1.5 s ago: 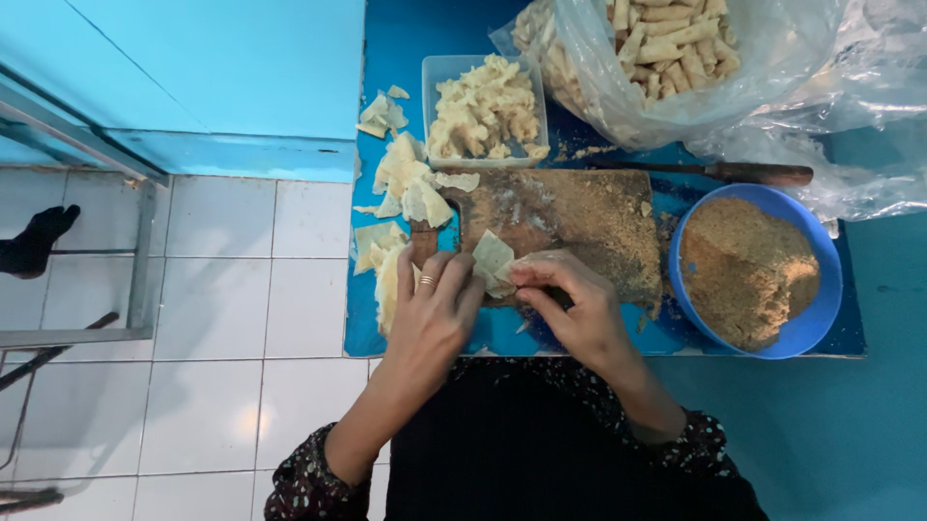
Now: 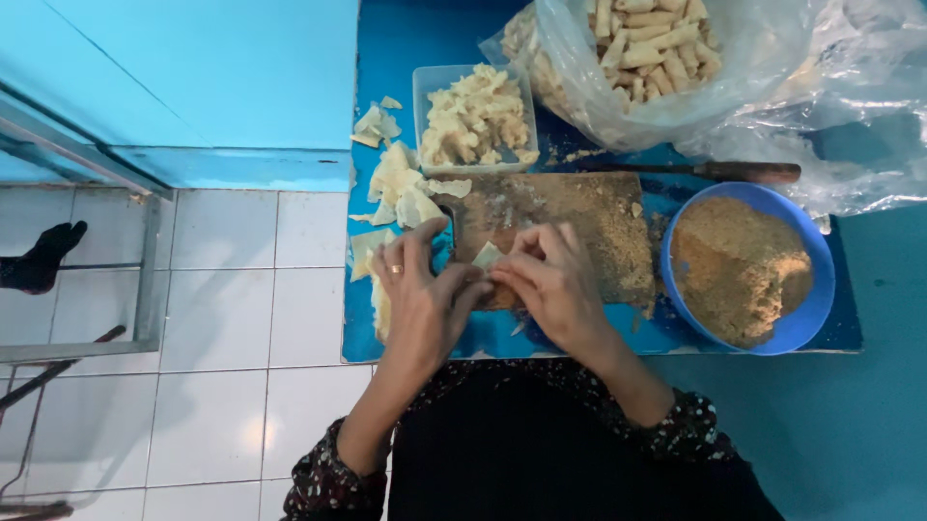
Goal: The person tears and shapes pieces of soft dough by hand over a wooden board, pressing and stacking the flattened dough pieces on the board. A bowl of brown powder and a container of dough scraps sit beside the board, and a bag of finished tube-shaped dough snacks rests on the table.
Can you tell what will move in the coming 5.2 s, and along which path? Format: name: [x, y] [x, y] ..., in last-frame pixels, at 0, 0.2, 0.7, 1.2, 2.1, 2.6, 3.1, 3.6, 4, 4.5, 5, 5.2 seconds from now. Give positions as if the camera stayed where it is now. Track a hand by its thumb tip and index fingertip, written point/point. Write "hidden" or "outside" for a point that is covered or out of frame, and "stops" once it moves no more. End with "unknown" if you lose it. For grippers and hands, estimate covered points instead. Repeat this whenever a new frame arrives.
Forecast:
thin triangular dough wrapper: [488, 260] [489, 259] [486, 256] [485, 240] hidden hidden hidden hidden hidden hidden hidden hidden
thin triangular dough wrapper: [381, 304] [381, 304] [381, 304] [394, 309] [465, 321] [581, 285] [509, 273] [522, 285] [511, 280] [452, 278] [489, 300] [526, 295]
thin triangular dough wrapper: hidden hidden hidden hidden hidden hidden hidden hidden [511, 269] [559, 252] [513, 236] [513, 236]
left hand: [482, 286]/[472, 271] [483, 277]/[476, 270] [466, 266]/[474, 246] [378, 298]/[362, 301] [426, 315]/[417, 302] [484, 306]/[473, 261] [501, 289]/[501, 281] [505, 289]/[484, 261] [502, 291]/[500, 285] [413, 277]/[410, 273] [457, 311]/[453, 305] [497, 284]/[475, 281]
right hand: [498, 275]/[500, 264] [503, 280]/[506, 255] [497, 268]/[497, 250] [483, 214]/[496, 207] [451, 319]/[454, 233] [570, 269]/[570, 200] [519, 269]/[522, 231] [536, 270]/[542, 243] [529, 281]/[533, 250] [591, 245]/[615, 216] [524, 298]/[527, 240] [529, 289]/[543, 235]

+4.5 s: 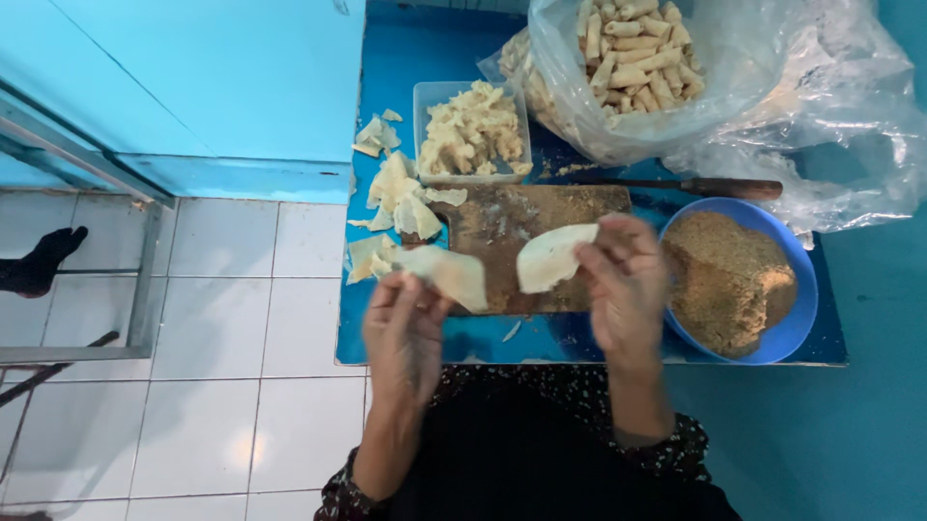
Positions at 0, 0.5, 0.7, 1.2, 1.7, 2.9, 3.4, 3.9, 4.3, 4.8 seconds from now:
thin triangular dough wrapper: [449, 274] [483, 295] [518, 293] [522, 268] [527, 258] [525, 270] [520, 263] [521, 263] [521, 264] [513, 266]
thin triangular dough wrapper: [553, 256] [510, 239] stops
left hand: [410, 281]/[407, 276] [453, 314]/[450, 308] [493, 288]/[471, 285] [504, 281]/[503, 261] [518, 299]/[518, 266] [536, 314]/[510, 280] [534, 315]/[508, 274] [537, 315]/[509, 276] [538, 318]/[510, 278] [517, 320]/[502, 279]
right hand: [585, 251]/[608, 223] [519, 302]/[522, 245] [524, 294]/[538, 241] [531, 257]/[540, 208] [499, 182]/[497, 175] [556, 266]/[510, 236] [537, 169]/[501, 138] [540, 184]/[518, 167] [568, 285]/[534, 244] [684, 254]/[679, 223]

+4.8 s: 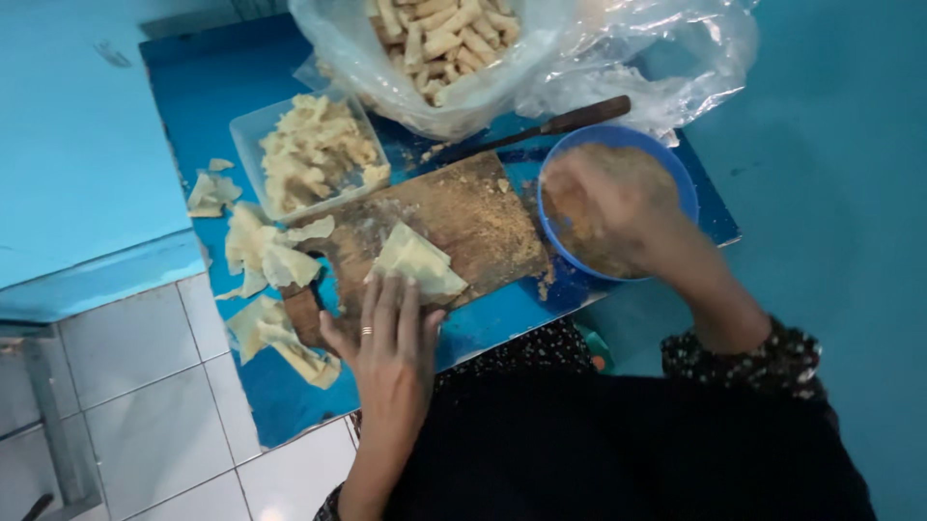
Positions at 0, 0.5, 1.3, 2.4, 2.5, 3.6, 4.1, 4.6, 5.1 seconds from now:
thin triangular dough wrapper: [416, 266] [413, 269] [414, 266] [419, 260] [418, 261] [414, 253] [412, 245] [402, 238] [404, 230]
left hand: [441, 316]/[409, 284] [387, 309]/[367, 298] [402, 298]/[394, 294] [409, 284]/[401, 273] [412, 289]/[405, 278] [415, 298]/[400, 277] [406, 269]/[397, 266] [406, 269]/[401, 259] [414, 265]/[403, 254]
right hand: [563, 195]/[546, 167] [567, 245]/[560, 214] [490, 283]/[463, 269] [455, 271]/[443, 260] [449, 268]/[440, 254] [430, 312]/[424, 276] [423, 262]/[421, 254] [426, 257]/[414, 237] [425, 247]/[424, 221]

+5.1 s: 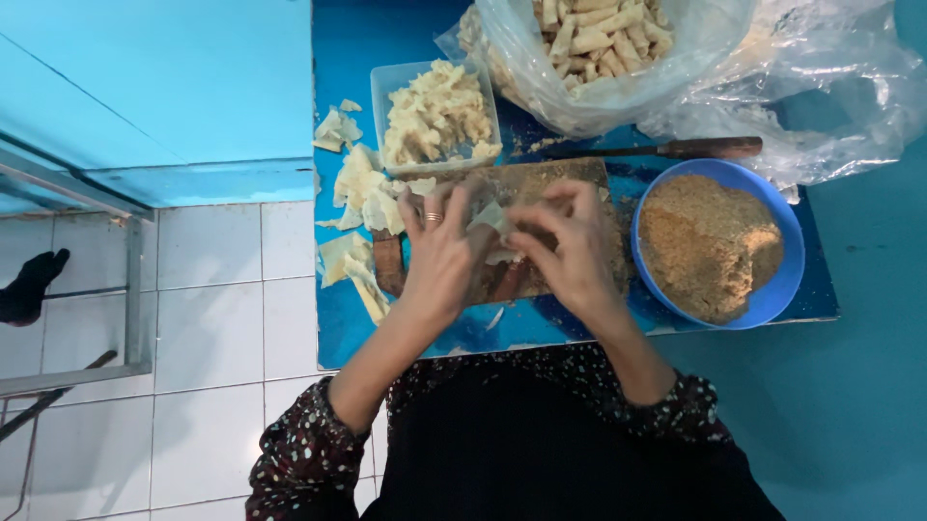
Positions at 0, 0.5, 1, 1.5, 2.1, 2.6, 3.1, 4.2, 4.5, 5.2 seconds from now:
thin triangular dough wrapper: [492, 219] [495, 215] [503, 215] [480, 266] [450, 254] [444, 255] [447, 277] [436, 278] [449, 262] hidden
knife with wooden handle: [662, 151] [662, 151] [662, 151] [662, 151] [649, 150] [670, 131] [567, 308] [587, 332] [708, 188] [674, 141]
left hand: [494, 253]/[486, 241] [434, 238]/[423, 223] [461, 242]/[445, 215] [465, 279]/[465, 267] [446, 271]/[440, 257] [444, 268]/[436, 252] [447, 285]/[441, 277] [436, 285]/[427, 284] [442, 272]/[433, 257] [478, 189]/[464, 166]
right hand: [511, 240]/[517, 214] [510, 209]/[518, 190] [514, 228]/[524, 208] [478, 300]/[499, 250] [724, 162]/[706, 126] [736, 141]/[722, 111] [607, 342]/[610, 294] [617, 367]/[600, 315] [763, 210]/[761, 169] [725, 149]/[714, 101]

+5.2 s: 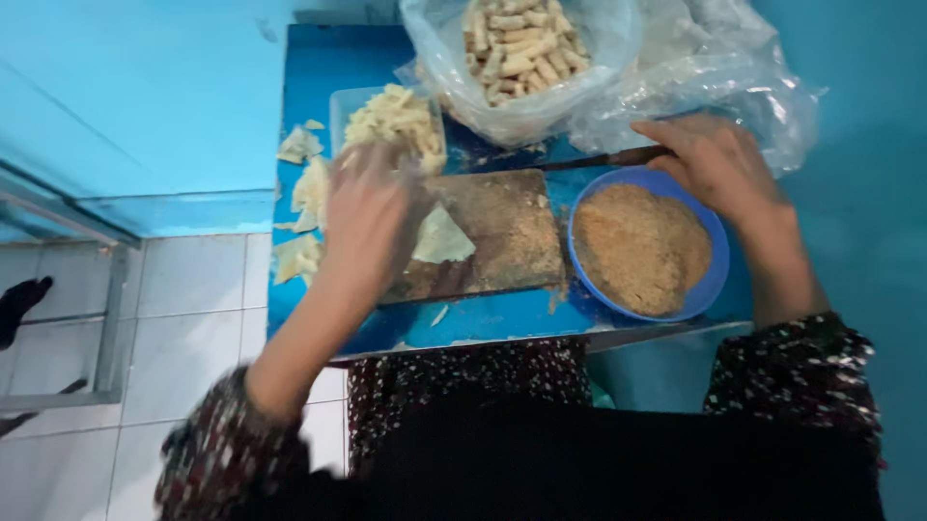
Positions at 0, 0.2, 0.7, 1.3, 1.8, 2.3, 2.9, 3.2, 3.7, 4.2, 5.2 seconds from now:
thin triangular dough wrapper: [442, 237] [442, 237] [442, 237] [435, 230] [442, 236] [440, 235] [441, 228] [442, 226] [441, 223] [445, 226] [446, 211]
left hand: [427, 199]/[413, 177] [402, 260]/[385, 245] [410, 253]/[394, 249] [414, 251]/[403, 245] [426, 251]/[421, 246] [436, 248]/[432, 228] [435, 266]/[429, 248] [433, 241]/[429, 230] [432, 251]/[430, 240] [443, 241]/[433, 231] [344, 252]/[332, 213]
right hand: [655, 166]/[639, 123] [665, 182]/[657, 150] [608, 278]/[589, 251] [443, 268]/[428, 244] [472, 252]/[481, 248] [473, 252]/[471, 230] [458, 266]/[452, 246] [457, 244]/[460, 238] [461, 249]/[457, 238] [462, 252]/[460, 243] [452, 184]/[476, 186]

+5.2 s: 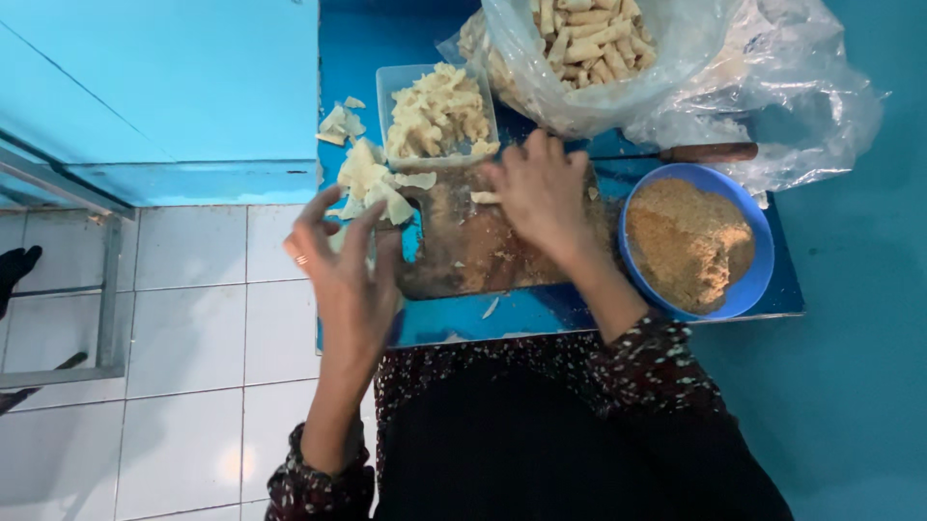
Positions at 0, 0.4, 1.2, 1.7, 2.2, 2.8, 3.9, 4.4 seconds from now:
thin triangular dough wrapper: [487, 197] [484, 217] hidden hidden hidden hidden hidden hidden
crumpled clear plastic bag of wrappers: [775, 94] [775, 94] [775, 94] [756, 53] [750, 58] [783, 44] [778, 76] [778, 76]
stack of thin dough wrappers: hidden hidden [719, 25] [719, 25] [719, 25] [731, 70] [604, 273] [463, 281]
left hand: [392, 240]/[384, 201] [357, 279]/[346, 254] [336, 283]/[331, 265] [321, 264]/[313, 245] [329, 267]/[326, 255] [342, 284]/[344, 272] [546, 329]/[542, 286] [474, 314]/[463, 291]
right hand: [490, 167]/[513, 170] [492, 223]/[500, 211] [750, 165]/[724, 154] [721, 98]/[716, 86] [694, 104]/[705, 95] [702, 57]/[710, 33] [645, 288]/[631, 282] [481, 295]/[486, 246]

